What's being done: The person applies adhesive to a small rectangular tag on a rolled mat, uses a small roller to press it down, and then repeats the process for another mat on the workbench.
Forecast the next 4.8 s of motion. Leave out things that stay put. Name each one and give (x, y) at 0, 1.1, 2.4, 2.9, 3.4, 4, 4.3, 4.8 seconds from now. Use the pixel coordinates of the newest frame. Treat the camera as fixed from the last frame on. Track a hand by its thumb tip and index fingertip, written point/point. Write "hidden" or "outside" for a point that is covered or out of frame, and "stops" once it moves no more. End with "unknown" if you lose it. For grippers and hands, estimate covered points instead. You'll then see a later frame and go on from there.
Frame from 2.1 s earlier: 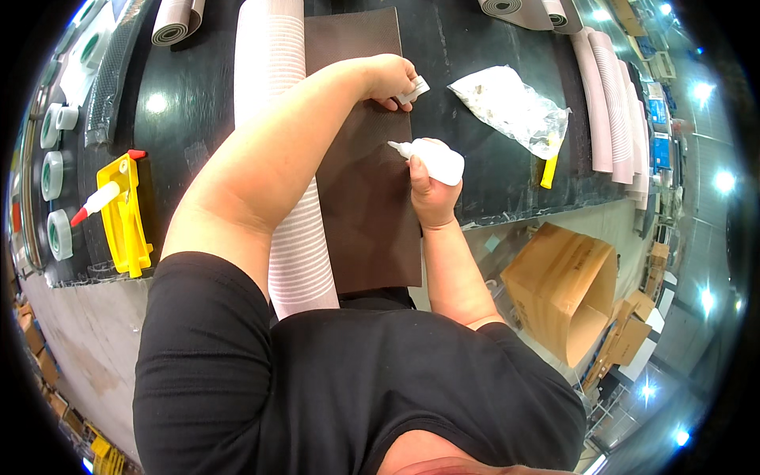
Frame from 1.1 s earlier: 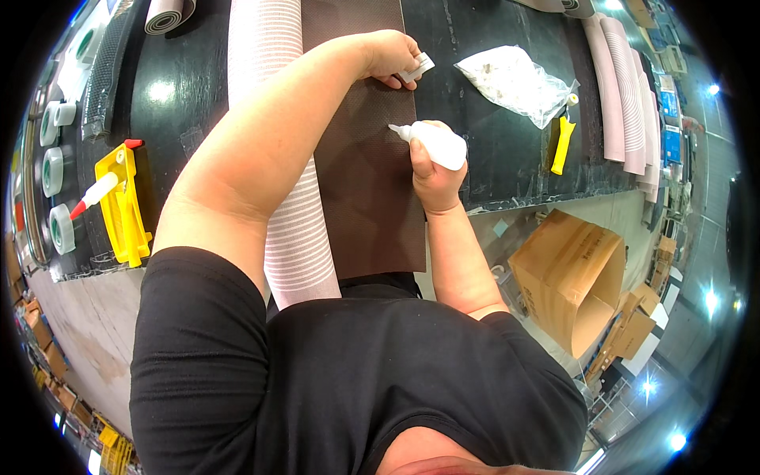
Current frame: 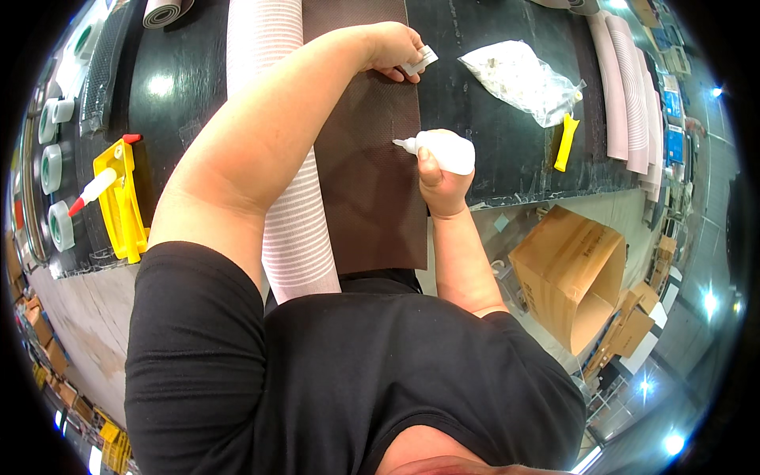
white glue squeeze bottle: (444, 151) (449, 143) (451, 163) (437, 162) (446, 164) (457, 166) (455, 165) (441, 148)
right hand: (422, 150)/(422, 140) (425, 135)/(428, 129) (429, 158)/(429, 150) (408, 161)/(425, 142) (415, 164)/(429, 149) (431, 161)/(433, 151) (425, 160)/(434, 147) (414, 145)/(426, 133)

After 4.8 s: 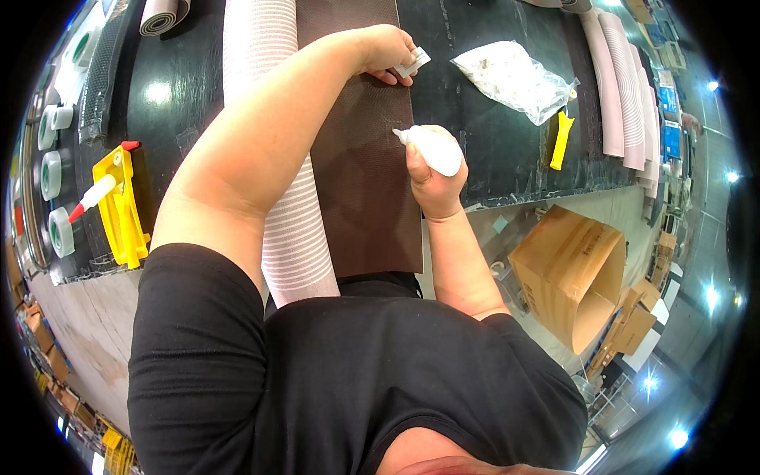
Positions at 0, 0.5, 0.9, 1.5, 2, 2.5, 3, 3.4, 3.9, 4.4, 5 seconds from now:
white glue squeeze bottle: (435, 150) (441, 154) (491, 144) (493, 133) (481, 119) (486, 131) (496, 137) stops
small white rectangular tag: (415, 62) (415, 62) (414, 62) (411, 67) (403, 61) (396, 63) (382, 107) (388, 143) (390, 150) (389, 140) (391, 135)
right hand: (407, 148)/(420, 135) (415, 153)/(422, 143) (512, 153)/(487, 127) (496, 151)/(497, 125) (469, 127)/(492, 114) (463, 133)/(495, 125) (381, 218)/(383, 197) (396, 168)/(397, 157) (395, 165)/(397, 168) (398, 170)/(409, 165) (398, 165)/(399, 149)

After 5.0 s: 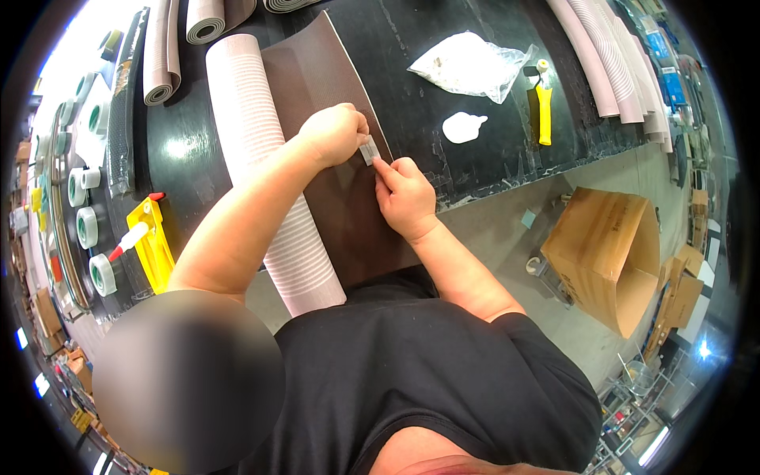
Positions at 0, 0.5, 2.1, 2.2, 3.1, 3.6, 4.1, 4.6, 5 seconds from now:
small roller with yellow handle: (545, 112) (545, 112) (409, 219) (403, 219) (385, 193) (381, 183) (391, 203) (400, 215) (387, 175)
left hand: (366, 139)/(361, 139) (365, 139)/(359, 137) (351, 113)/(374, 113) (352, 113)/(375, 113) stops
right hand: (382, 176)/(378, 161) (379, 178)/(376, 162) (428, 237)/(428, 195) (425, 235)/(424, 193) (408, 211)/(403, 181) (405, 200)/(401, 171) (409, 220)/(406, 191) (424, 231)/(419, 198) (406, 193)/(403, 166)

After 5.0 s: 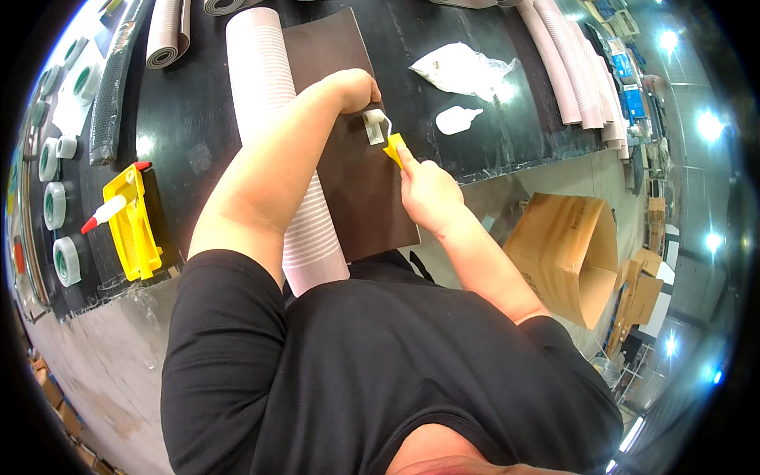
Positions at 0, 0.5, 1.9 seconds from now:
small roller with yellow handle: (398, 152) (401, 173) (537, 168)
right hand: (404, 175)/(401, 152) (409, 197)/(404, 173) (523, 186)/(545, 161)

